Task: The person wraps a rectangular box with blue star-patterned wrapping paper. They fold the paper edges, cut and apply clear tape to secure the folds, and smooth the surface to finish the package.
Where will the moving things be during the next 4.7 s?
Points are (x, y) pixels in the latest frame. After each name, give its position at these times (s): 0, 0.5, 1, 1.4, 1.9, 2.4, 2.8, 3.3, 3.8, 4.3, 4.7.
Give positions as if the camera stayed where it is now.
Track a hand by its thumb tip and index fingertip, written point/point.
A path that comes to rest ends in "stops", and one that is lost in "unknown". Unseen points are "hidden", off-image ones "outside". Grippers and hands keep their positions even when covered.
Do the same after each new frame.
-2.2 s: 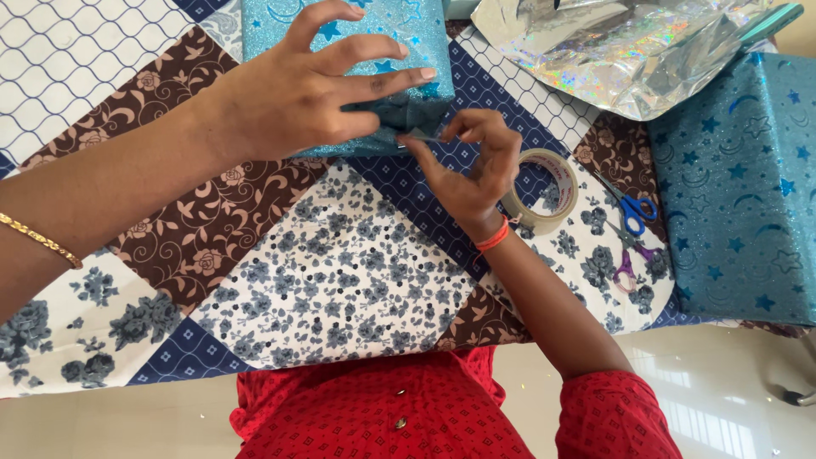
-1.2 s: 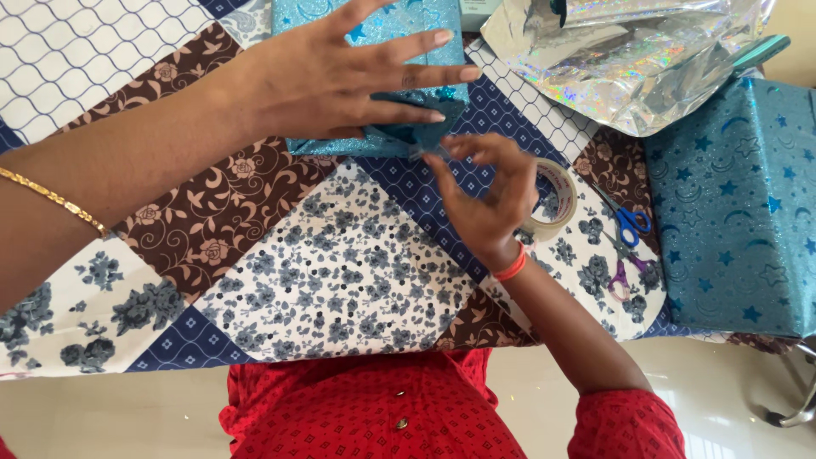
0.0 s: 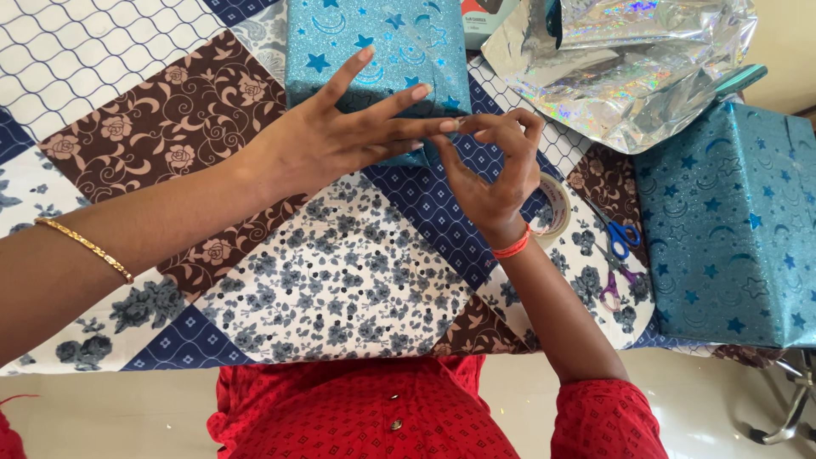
strip of clear tape: (449, 131) (449, 157) (435, 171) (425, 176) (413, 190) hidden hidden hidden hidden hidden (413, 182)
left hand: (358, 132)/(419, 135) (380, 170)/(403, 190) (381, 185)/(389, 183) (384, 133)/(447, 128) (360, 106)/(440, 121) (365, 124)/(447, 148) (359, 121)/(412, 128) (361, 110)/(437, 135) (353, 160)/(438, 130) (355, 142)/(421, 141) (351, 130)/(422, 135)
right hand: (437, 129)/(481, 133) (470, 165)/(514, 174) (448, 191)/(475, 212) (429, 201)/(444, 234) (418, 229)/(431, 248) (415, 249)/(446, 240) (419, 198)/(428, 154) (424, 195)/(436, 150) (396, 190)/(418, 163) (417, 141)/(435, 152) (456, 162)/(456, 150)

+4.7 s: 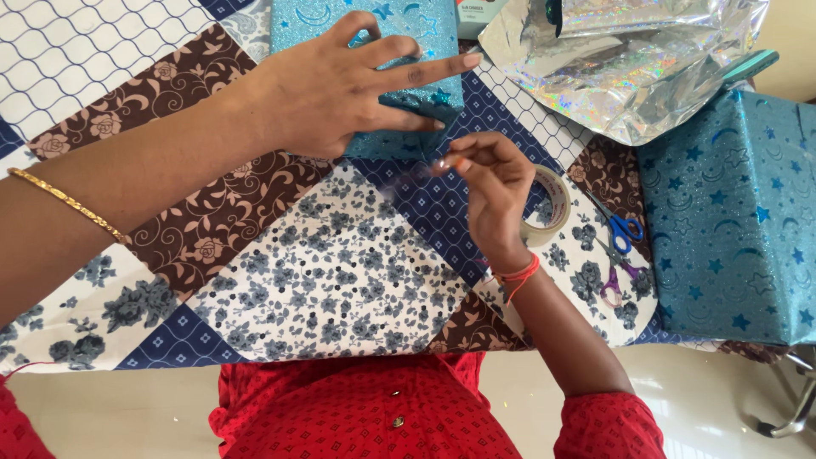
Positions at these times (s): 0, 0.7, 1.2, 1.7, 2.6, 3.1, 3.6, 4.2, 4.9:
blue star-patterned wrapping paper around a box: (366, 45) (388, 63) (379, 60) (383, 53) (384, 56) (389, 58) (391, 62) (388, 61) (383, 64)
strip of clear tape: (414, 179) (452, 136) (450, 133) (451, 131) (453, 134) (458, 134) (461, 128) (467, 132) hidden
left hand: (351, 126)/(423, 130) (372, 124)/(437, 129) (417, 151)/(411, 132) (418, 126)/(429, 123) (408, 118)/(426, 125) (405, 110)/(453, 121) (410, 114)/(448, 113) (403, 109)/(478, 112) (414, 114)/(487, 114)
right hand: (457, 157)/(457, 145) (432, 141)/(476, 136) (433, 139)/(479, 132) (437, 146)/(477, 122) (472, 137)/(485, 135) (462, 138)/(470, 137) (466, 129)/(472, 133) (462, 133)/(473, 141) (455, 119)/(472, 110)

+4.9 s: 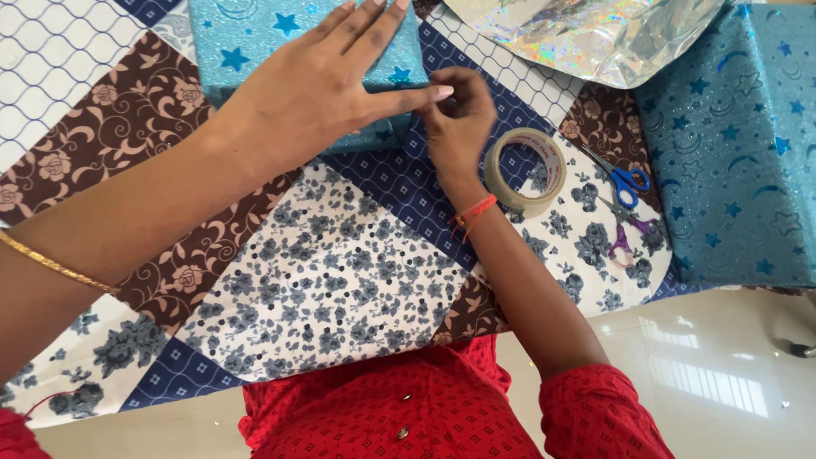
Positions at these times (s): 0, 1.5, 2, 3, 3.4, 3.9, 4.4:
blue star-patterned wrapping paper around a box: (309, 41) outside stops
strip of clear tape: hidden hidden hidden hidden hidden (560, 133) (575, 126)
left hand: (361, 92)/(439, 79) (177, 107)/outside (246, 142)/(213, 138) (276, 176)/(273, 161) (272, 182)/(265, 172) (273, 189)/(267, 180) (273, 188)/(264, 181)
right hand: (417, 88)/(435, 74) (633, 181)/(649, 191) (641, 220)/(658, 237) (604, 176)/(596, 170) (571, 127)/(570, 125) (572, 119)/(583, 107) (589, 118)/(621, 102)

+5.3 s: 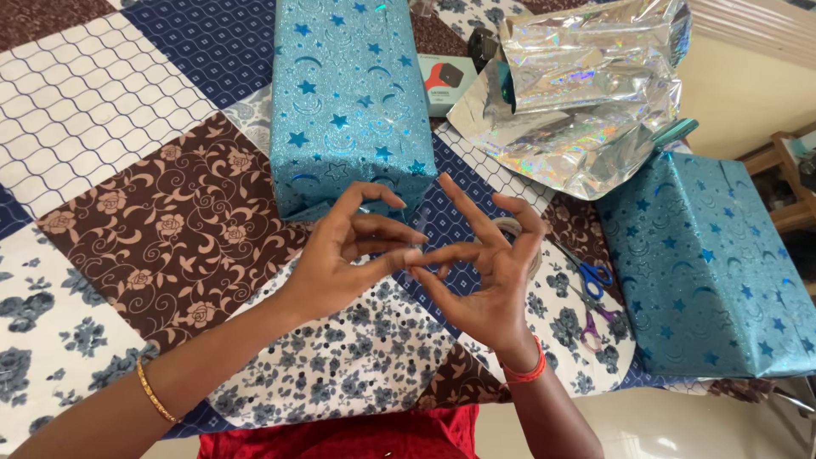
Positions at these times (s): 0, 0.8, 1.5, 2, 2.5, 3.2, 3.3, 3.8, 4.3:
blue-handled scissors: (587, 272) (587, 272) (589, 266) (598, 234) (483, 244) (470, 250) (468, 248) (582, 223) hidden
strip of clear tape: (420, 232) (406, 239) (431, 197) (424, 169) (435, 191) (434, 203) (435, 200) (445, 160) hidden
left hand: (410, 256)/(397, 206) (397, 257)/(406, 224) (422, 218)/(448, 178) (412, 190)/(438, 142) (429, 213)/(462, 163) (426, 224)/(464, 179) (423, 222)/(464, 173) (417, 226)/(464, 146) (419, 226)/(459, 122)
right hand: (416, 270)/(486, 199) (432, 291)/(469, 209) (598, 283)/(605, 269) (584, 245)/(598, 239) (498, 271)/(479, 241) (470, 266)/(509, 246) (462, 265)/(513, 247) (584, 232)/(592, 228) (570, 240)/(576, 234)

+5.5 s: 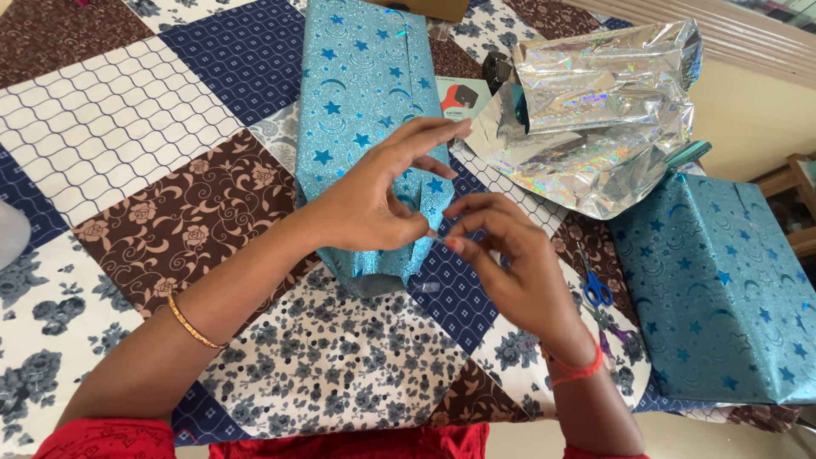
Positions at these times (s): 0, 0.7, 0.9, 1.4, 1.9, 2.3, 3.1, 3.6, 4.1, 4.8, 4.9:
blue star-patterned wrapping paper around a box: (370, 112) (370, 112) (370, 112) (370, 112) (370, 112) (370, 112) (370, 112) (370, 112) (354, 178) (354, 168) (355, 168)
left hand: (416, 216)/(471, 122) (532, 310)/(567, 265) (525, 313)/(565, 248) (515, 307)/(559, 244) (528, 314)/(537, 260) (523, 329)/(535, 294) (449, 416)/(491, 386) (302, 240)/(298, 222) (328, 237)/(314, 215) (336, 250)/(350, 246) (337, 253)/(355, 245)
right hand: (456, 244)/(452, 239) (590, 298)/(622, 223) (574, 288)/(601, 240) (555, 292)/(584, 261) (576, 277)/(610, 259) (560, 272)/(598, 253) (546, 277)/(617, 259) (489, 246)/(556, 236) (440, 263)/(443, 287) (413, 283)/(430, 278) (412, 282)/(427, 279)

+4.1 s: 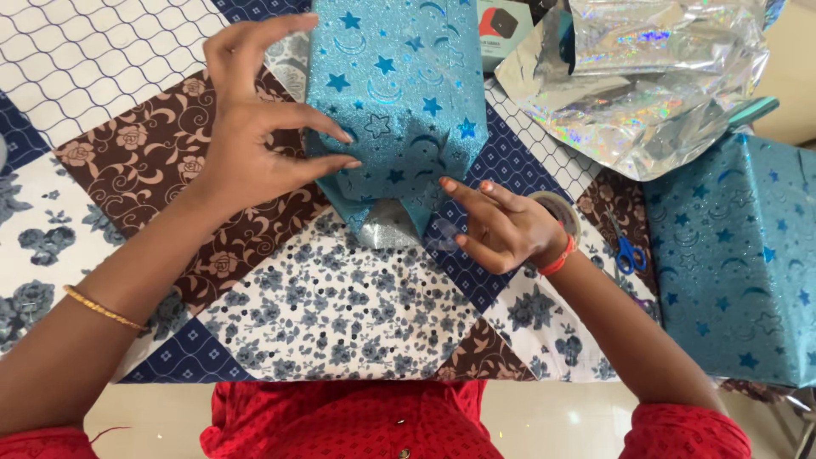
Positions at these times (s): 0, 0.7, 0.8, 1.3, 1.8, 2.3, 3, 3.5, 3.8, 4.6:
blue star-patterned wrapping paper around a box: (395, 89) (399, 81) (400, 81) (397, 83) (396, 79) (399, 65) (399, 45) (395, 38) stops
left hand: (348, 167)/(334, 140) (353, 184)/(370, 180) (354, 188)/(375, 180) (360, 204)/(391, 148) (327, 214)/(372, 139) (375, 222)/(426, 170) (427, 143)/(438, 142) (337, 159)/(439, 143) (369, 114)/(440, 144) (365, 138)/(439, 142)
right hand: (468, 207)/(472, 233) (435, 227)/(459, 222) (434, 226)/(457, 222) (434, 244)/(452, 244) (428, 250)/(444, 257) (437, 219)/(476, 214) (431, 211)/(461, 202) (430, 189)/(479, 180) (433, 184)/(489, 174) (440, 168)/(493, 165)

